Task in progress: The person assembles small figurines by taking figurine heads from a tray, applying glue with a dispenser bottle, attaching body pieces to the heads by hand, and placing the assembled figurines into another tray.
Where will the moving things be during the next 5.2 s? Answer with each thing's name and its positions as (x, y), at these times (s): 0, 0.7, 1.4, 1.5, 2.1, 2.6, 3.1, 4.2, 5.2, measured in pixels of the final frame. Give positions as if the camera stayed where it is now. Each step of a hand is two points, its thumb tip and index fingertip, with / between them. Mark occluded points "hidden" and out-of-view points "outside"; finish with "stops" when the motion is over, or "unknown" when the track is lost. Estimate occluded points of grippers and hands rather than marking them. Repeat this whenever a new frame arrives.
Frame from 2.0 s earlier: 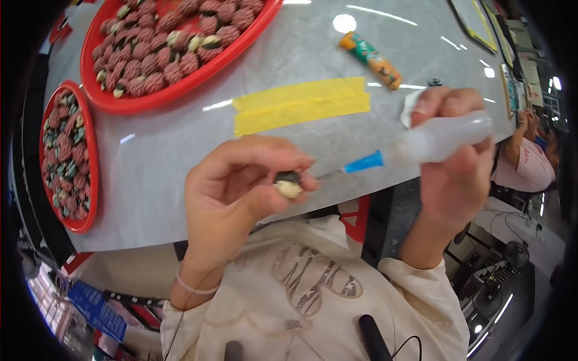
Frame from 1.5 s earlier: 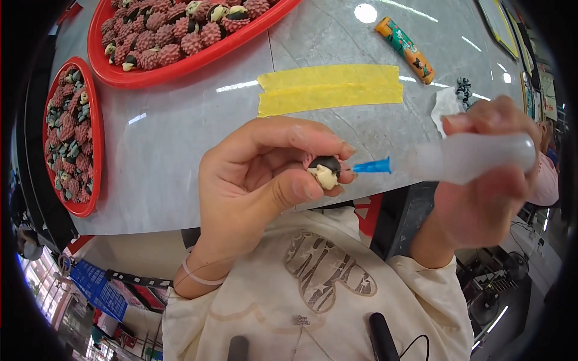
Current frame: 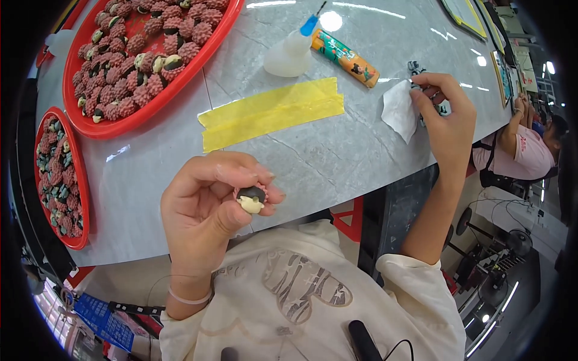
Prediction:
white tissue: (399, 109) (408, 102) (348, 91) (348, 91) (348, 91) (348, 91) (348, 91) (416, 29) (345, 15)
figurine head with pink bumpy cap: (251, 199) (249, 202) (259, 204) (259, 205) (268, 197) (52, 165) hidden hidden hidden
small gray-blue figurine body: (416, 88) (451, 102) (341, 194) (312, 202) (290, 195) (61, 167) hidden hidden hidden
left hand: (247, 215)/(243, 175) (240, 219)/(244, 175) (246, 221)/(252, 168) (242, 219)/(249, 168) (276, 222)/(261, 178) (55, 177)/(40, 150) (48, 178)/(40, 166) (57, 181)/(52, 159) (158, 48)/(159, 8)
right hand: (422, 96)/(425, 82) (457, 115)/(453, 88) (341, 216)/(354, 171) (317, 226)/(332, 182) (301, 190)/(308, 192) (386, 182)/(371, 133) (417, 133)/(416, 109) (452, 47)/(443, 34) (415, 105)/(412, 91)

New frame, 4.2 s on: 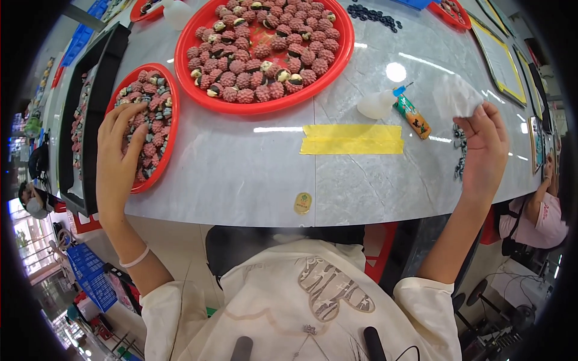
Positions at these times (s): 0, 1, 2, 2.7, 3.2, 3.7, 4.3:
translucent glue bottle with blue needle tip: (377, 105) (377, 105) (377, 105) (415, 131) (438, 156) (412, 154) (396, 181)
white tissue: (457, 97) (412, 78) stops
figurine head with pink bumpy cap: hidden hidden (314, 160) (315, 176) (314, 178) (307, 174) (313, 177)
left hand: (142, 126)/(142, 107) (271, 62)/(280, 31) (334, 186)/(335, 167) (316, 186)/(324, 167) (310, 195)/(316, 170) (305, 181)/(307, 157) (312, 189)/(309, 163)
right hand: (483, 112)/(478, 101) (450, 156)/(449, 145) (401, 136)/(409, 101) (433, 135)/(416, 106) (459, 171)/(449, 130) (443, 161)/(423, 131) (408, 236)/(420, 163)

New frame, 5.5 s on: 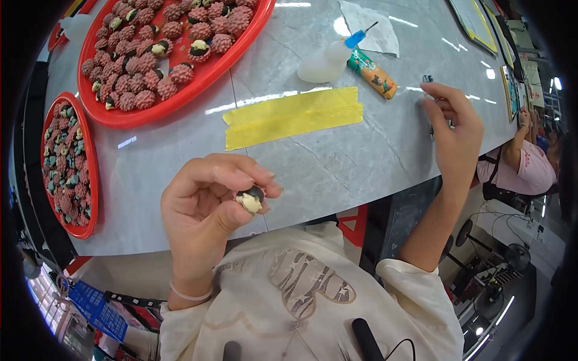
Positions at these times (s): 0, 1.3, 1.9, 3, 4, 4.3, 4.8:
figurine head with pink bumpy cap: (250, 199) (255, 199) (266, 201) (55, 162) hidden hidden hidden
small gray-blue figurine body: hidden (276, 198) (289, 202) hidden hidden hidden hidden
left hand: (245, 217)/(241, 178) (254, 225)/(242, 184) (266, 222)/(257, 181) (62, 159)/(50, 145) (102, 60)/(98, 51) (112, 67)/(106, 56) (123, 70)/(117, 61)
right hand: (430, 105)/(430, 98) (272, 217)/(290, 193) (289, 214)/(305, 196) (360, 166)/(353, 138) (382, 154)/(379, 140) (414, 137)/(411, 122) (414, 102)/(403, 86)

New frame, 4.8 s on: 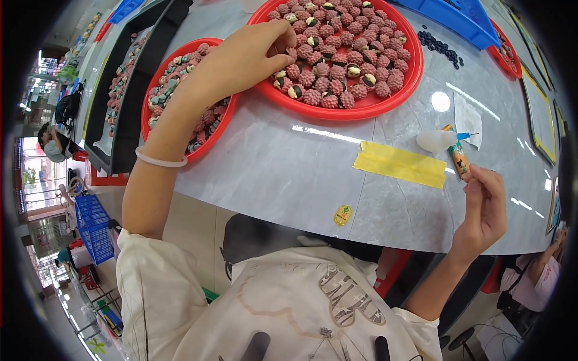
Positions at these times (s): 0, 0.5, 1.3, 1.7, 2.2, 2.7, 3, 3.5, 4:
translucent glue bottle with blue needle tip: (436, 140) (434, 145) (458, 205) (448, 229) (448, 155) (426, 141) stops
figurine head with pink bumpy cap: (291, 54) (331, 97) (372, 201) (373, 202) (376, 200) (375, 209) (373, 207) (379, 207) (378, 210)
small gray-blue figurine body: hidden hidden hidden hidden hidden (494, 177) (483, 198) (423, 216) (392, 216)
left hand: (290, 59)/(286, 49) (331, 106)/(322, 88) (374, 210)/(373, 175) (376, 211)/(374, 180) (371, 215)/(380, 186) (373, 218)/(371, 191) (370, 216)/(371, 191) (381, 212)/(374, 182) (377, 218)/(375, 191)
right hand: (478, 182)/(475, 168) (434, 156)/(440, 130) (475, 226)/(472, 182) (452, 272)/(474, 217) (446, 174)/(470, 157) (496, 183)/(503, 170) (483, 202)/(488, 189) (431, 228)/(431, 202) (389, 228)/(409, 217)

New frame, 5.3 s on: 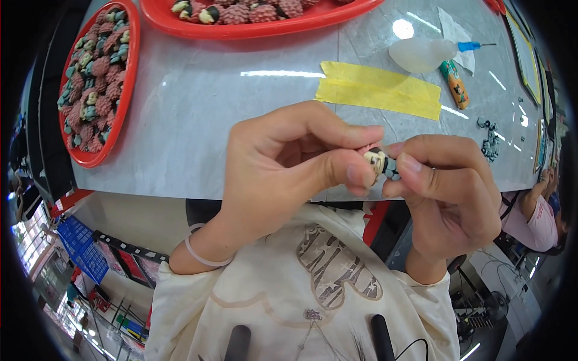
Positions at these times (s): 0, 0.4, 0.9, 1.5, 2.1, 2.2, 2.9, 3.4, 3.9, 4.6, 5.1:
translucent glue bottle with blue needle tip: (422, 54) (422, 54) (422, 54) (422, 54) (422, 54) (422, 54) (422, 54) (483, 112) (488, 157) (488, 201) (459, 80)
figurine head with pink bumpy cap: (373, 160) (96, 71) hidden hidden hidden hidden hidden hidden hidden hidden hidden
small gray-blue figurine body: (391, 168) (105, 78) hidden hidden hidden hidden hidden hidden hidden hidden hidden
figurine head with pink bumpy cap: hidden hidden hidden hidden hidden hidden outside (340, 133) (352, 152) (355, 155) (357, 156)
left hand: (376, 173)/(369, 136) (137, 71)/(116, 42) (93, 56)/(87, 40) (98, 77)/(89, 53) outside outside outside (359, 157)/(342, 100) (362, 180)/(352, 120) (367, 176)/(353, 122) (357, 175)/(357, 129)
right hand: (401, 166)/(415, 168) (430, 189)/(449, 151) (435, 151)/(441, 130) (427, 149)/(429, 137) (447, 161)/(447, 153) (448, 158)/(448, 150) (471, 129)/(475, 117) (487, 124)/(477, 76) (509, 189)/(490, 116) (458, 272)/(492, 180) (446, 96)/(480, 73)

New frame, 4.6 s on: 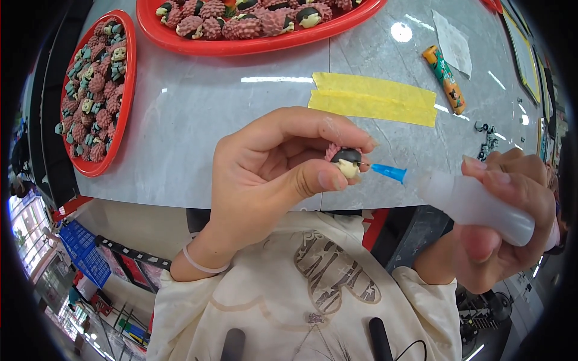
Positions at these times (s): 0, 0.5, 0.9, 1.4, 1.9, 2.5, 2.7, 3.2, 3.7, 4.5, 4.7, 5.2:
translucent glue bottle with blue needle tip: (479, 206) (446, 79) (409, 66) stops
figurine head with pink bumpy cap: (345, 161) (348, 161) (353, 168) (359, 179) (361, 179) (360, 173) (355, 169) (357, 175) (322, 167) hidden hidden hidden
small gray-blue figurine body: hidden hidden (485, 132) (460, 164) (392, 181) (393, 174) (417, 169) (384, 179) (339, 170) hidden hidden hidden
left hand: (355, 182)/(344, 127) (348, 181)/(348, 134) (354, 189)/(347, 139) (369, 200)/(350, 142) (360, 195)/(343, 137) (361, 184)/(347, 137) (353, 176)/(343, 134) (363, 189)/(347, 143) (352, 211)/(345, 136) (102, 79)/(97, 61) (136, 32)/(142, 4) (246, 55)/(248, 11)
right hand: (452, 276)/(486, 181) (439, 96)/(474, 71) (489, 139)/(495, 124) (475, 176)/(463, 144) (390, 208)/(418, 169) (401, 206)/(417, 167) (423, 199)/(437, 160) (382, 180)/(403, 177) (338, 203)/(353, 166) (447, 161)/(448, 146) (460, 157)/(461, 144) (420, 85)/(427, 52)

